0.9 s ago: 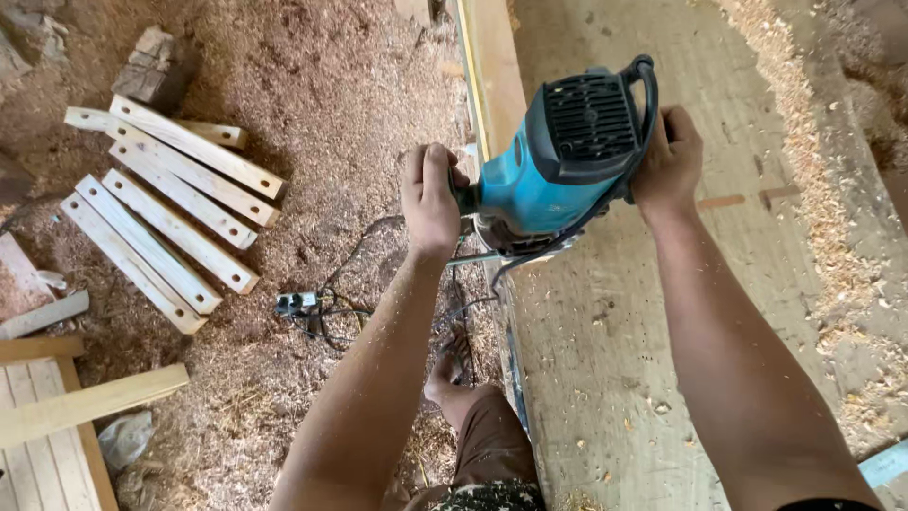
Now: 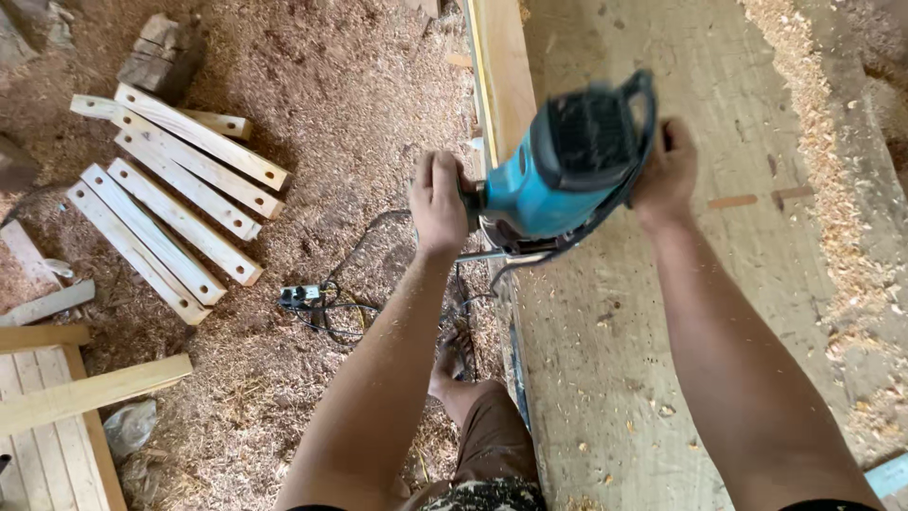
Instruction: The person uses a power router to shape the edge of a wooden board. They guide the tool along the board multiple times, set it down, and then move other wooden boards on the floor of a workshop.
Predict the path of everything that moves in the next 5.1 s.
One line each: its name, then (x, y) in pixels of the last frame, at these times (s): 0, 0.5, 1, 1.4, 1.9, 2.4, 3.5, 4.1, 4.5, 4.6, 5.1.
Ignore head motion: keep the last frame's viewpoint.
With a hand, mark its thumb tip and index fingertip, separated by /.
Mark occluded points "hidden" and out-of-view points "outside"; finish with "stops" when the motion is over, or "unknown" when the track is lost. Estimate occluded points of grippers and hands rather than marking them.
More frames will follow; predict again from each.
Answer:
teal and black power router: (559, 173) (553, 176) (553, 175) (556, 168) (564, 167) (587, 154) (589, 154) (592, 138) (593, 143) (591, 145) (578, 145)
left hand: (440, 153)/(457, 169) (442, 152)/(456, 171) (437, 154)/(453, 174) (436, 149)/(453, 170) (443, 148)/(459, 159) (457, 141)/(469, 154) (455, 136)/(468, 150) (456, 128)/(470, 147) (462, 129)/(474, 145) (461, 128)/(472, 142) (449, 130)/(463, 142)
right hand: (649, 120)/(638, 141) (644, 122)/(634, 140) (638, 127)/(630, 143) (646, 117)/(637, 140) (650, 121)/(638, 121) (678, 96)/(661, 84) (692, 112)/(670, 96) (693, 103)/(664, 96) (701, 96)/(670, 88) (690, 93)/(669, 84) (697, 91)/(669, 71)

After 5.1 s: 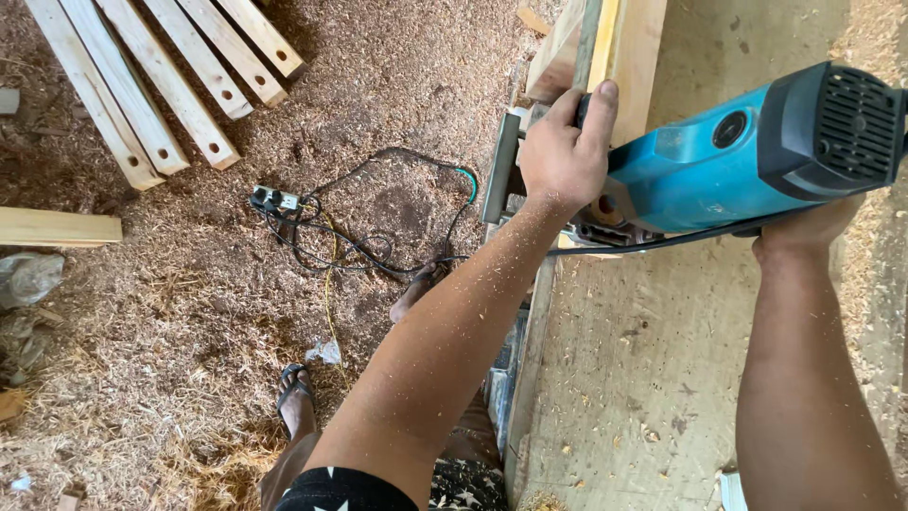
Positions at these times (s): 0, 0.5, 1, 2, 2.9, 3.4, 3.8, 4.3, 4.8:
teal and black power router: (717, 162) (708, 169) (741, 154) (695, 154) (711, 145) (695, 156) stops
left hand: (612, 88)/(597, 109) (606, 96)/(593, 115) (623, 85)/(608, 105) (594, 78)/(577, 79) (605, 73)/(588, 82) (594, 84)/(577, 100) (596, 83)/(585, 112) stops
right hand: (856, 153)/(829, 120) (846, 163)/(814, 126) (855, 157)/(826, 130) (808, 136)/(784, 122) (821, 135)/(799, 117) (805, 145)/(781, 132) (811, 142)/(788, 128) stops

